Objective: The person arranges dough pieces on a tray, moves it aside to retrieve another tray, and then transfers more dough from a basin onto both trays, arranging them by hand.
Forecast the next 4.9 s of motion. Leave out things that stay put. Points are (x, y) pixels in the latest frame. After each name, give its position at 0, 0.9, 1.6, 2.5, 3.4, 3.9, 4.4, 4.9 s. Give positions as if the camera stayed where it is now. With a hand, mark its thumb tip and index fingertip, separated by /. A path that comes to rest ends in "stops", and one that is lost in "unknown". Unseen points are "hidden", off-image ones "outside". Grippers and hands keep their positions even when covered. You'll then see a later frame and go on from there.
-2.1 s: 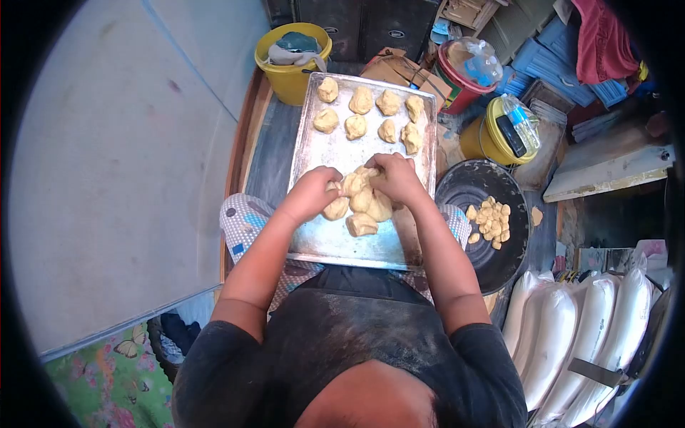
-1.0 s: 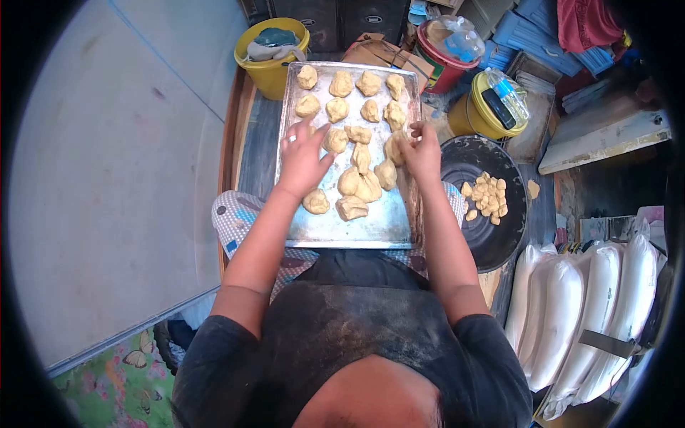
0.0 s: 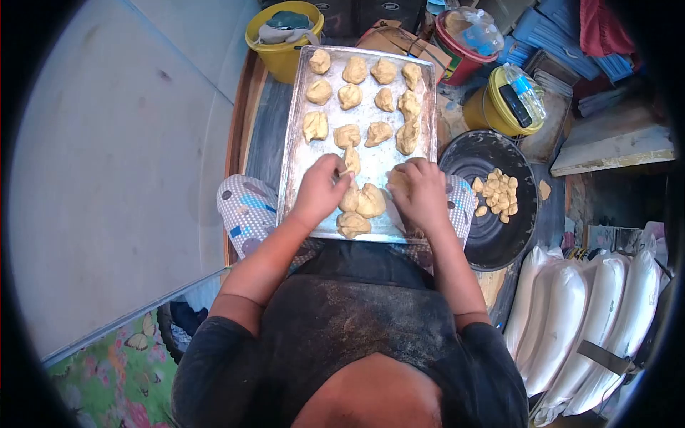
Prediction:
large folded dough piece: (352, 224) (352, 224) (352, 224) (315, 213) (331, 214) (323, 205) (321, 207) (313, 207)
round dough piece: (398, 180) hidden (413, 179) stops
long dough piece: (351, 162) (299, 160) (301, 153) (302, 158) stops
oval dough piece: (349, 199) (360, 183) (355, 179) (355, 179) (355, 179) (356, 172) stops
large round dough piece: (370, 200) (374, 183) (383, 179) (383, 179) (388, 167) (389, 170) stops
left hand: (352, 176)/(342, 171) (354, 181)/(354, 167) (322, 179)/(321, 162) (308, 179)/(304, 163) (328, 214)/(331, 202) (325, 210)/(321, 190) (311, 179)/(305, 162) (305, 201)/(303, 190)
right hand: (397, 186)/(404, 168) (381, 184)/(389, 172) (415, 189)/(419, 167) (320, 212)/(327, 202) (376, 190)/(373, 174) (367, 188)/(363, 167) (344, 174)/(336, 154) (346, 213)/(342, 189)

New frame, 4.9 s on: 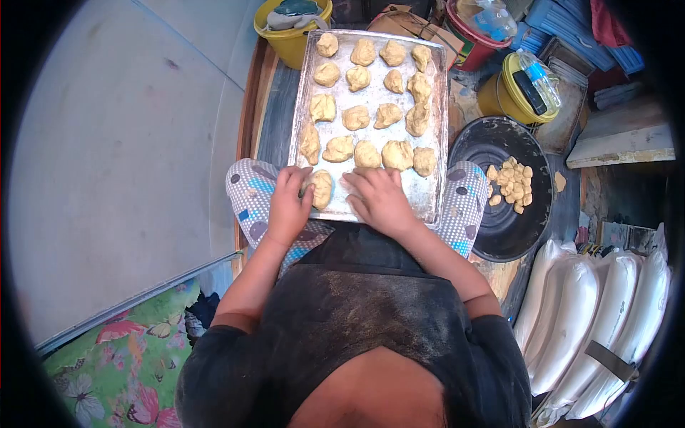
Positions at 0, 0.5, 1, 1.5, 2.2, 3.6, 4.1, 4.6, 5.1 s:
small dough piece: hidden hidden hidden hidden hidden hidden hidden (483, 191) (514, 190)
left hand: (311, 182)/(310, 171) (289, 154)/(289, 147) (297, 176)/(309, 161) (307, 179)/(323, 177) (308, 198)/(305, 188) (314, 153)/(312, 137) (367, 164)/(376, 151) (350, 167)/(360, 143) (307, 185)/(313, 167)
right hand: (353, 195)/(349, 170) (340, 169)/(333, 145) (318, 185)/(316, 171) (325, 188)/(325, 144) (328, 171)/(329, 163) (369, 171)/(377, 139) (486, 200)/(492, 200) (473, 190)/(486, 188) (511, 191)/(517, 183)

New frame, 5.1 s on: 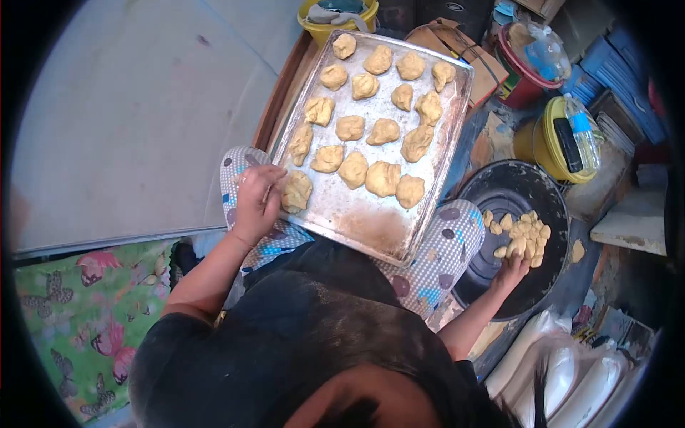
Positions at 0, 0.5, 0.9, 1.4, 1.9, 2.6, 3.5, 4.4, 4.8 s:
round dough piece: (410, 192) (410, 192) (401, 190) (352, 218) stops
small dough piece: (517, 249) (322, 207) (309, 206) (321, 202) stops
oval dough piece: (353, 169) (353, 169) (353, 169) (353, 169) (367, 176) stops
large round dough piece: (382, 179) (382, 179) (382, 179) (382, 179) (396, 185) hidden (399, 185) stops
left hand: (273, 185)/(281, 170) (290, 204)/(292, 189) (290, 206)/(288, 184) (318, 210)/(321, 189) (357, 184)/(365, 165) (343, 142)/(341, 124) (324, 111)/(326, 96) (358, 46)/(358, 33) (389, 60)/(391, 46)
right hand: (515, 250)/(524, 243) (328, 210)/(336, 197) (373, 195)/(387, 178) (361, 208)/(382, 196) (380, 197)/(398, 182) (381, 148)/(391, 123) (409, 141)/(419, 121) (436, 72)/(446, 56) (431, 76)/(445, 63)

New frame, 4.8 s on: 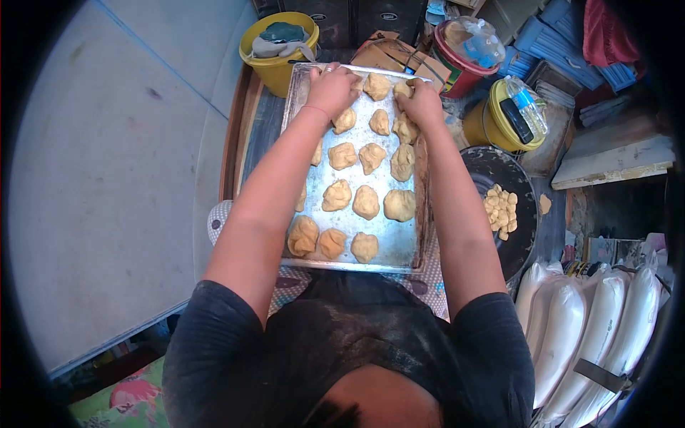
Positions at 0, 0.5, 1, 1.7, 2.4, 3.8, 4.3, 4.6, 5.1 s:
oval dough piece: hidden hidden hidden hidden hidden hidden (477, 229) (508, 216) (388, 240)
left hand: (360, 89)/(359, 74) (383, 123)/(388, 112) (344, 127)/(349, 120) (326, 213)/(326, 198) (335, 208)/(335, 187) (367, 257)/(372, 227) (365, 267)/(368, 238) (357, 261)/(358, 237) (359, 260)/(365, 244)
right hand: (398, 96)/(407, 82) (404, 122)/(413, 98) (396, 152)/(398, 135) (383, 230)/(383, 206) (370, 212)/(367, 190) (493, 204)/(501, 197) (463, 231)/(467, 229) (502, 224)/(505, 214) (389, 255)/(388, 238)

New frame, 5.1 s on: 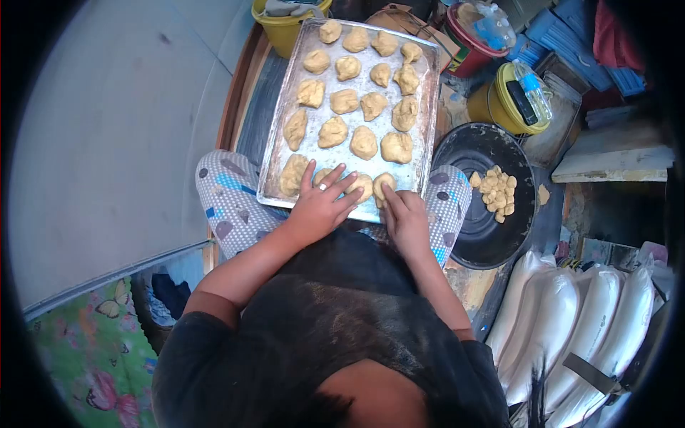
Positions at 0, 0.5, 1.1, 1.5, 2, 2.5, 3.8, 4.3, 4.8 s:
left hand: (352, 205)/(360, 188) (349, 210)/(354, 177) (325, 191)/(320, 166) (310, 183)/(307, 156) (347, 128)/(345, 86) (506, 81)/(507, 71) (558, 71)/(558, 59) (556, 77)/(556, 66) (561, 70)/(559, 61)
right hand: (384, 204)/(384, 185) (373, 210)/(387, 174) (355, 210)/(352, 179) (352, 210)/(365, 168) (417, 123)/(425, 98) (496, 127)/(503, 116) (517, 132)/(527, 138) (520, 130)/(531, 137) (524, 130)/(536, 137)

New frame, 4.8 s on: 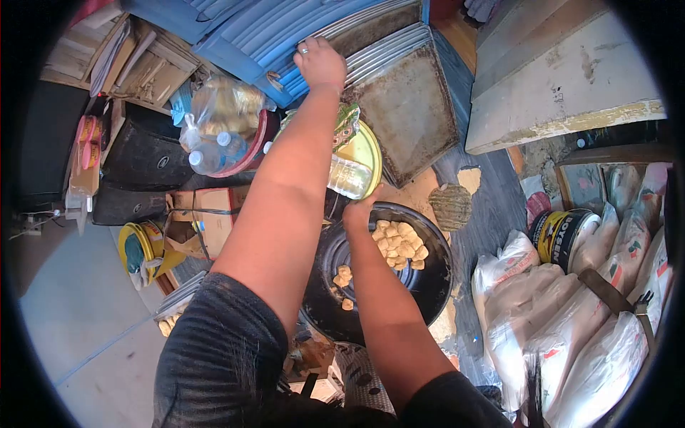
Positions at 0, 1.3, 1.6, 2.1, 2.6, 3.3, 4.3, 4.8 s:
empty metal baking tray: (369, 30) (169, 316) outside (207, 371) (222, 388) (217, 381) (160, 418) (186, 365)
left hand: (335, 51)/(320, 42) (119, 145)/(99, 172) (91, 359)/(94, 344) (183, 406)/(186, 391) (218, 401)/(219, 396) (226, 404)/(233, 406) outside (187, 376)/(186, 376)
right hand: (356, 200)/(383, 182) (358, 179)/(388, 173) (311, 289)/(290, 245) (272, 388)/(258, 377) (239, 354)/(238, 343) (227, 344)/(227, 327) (178, 404)/(163, 380) (233, 389)/(220, 376)

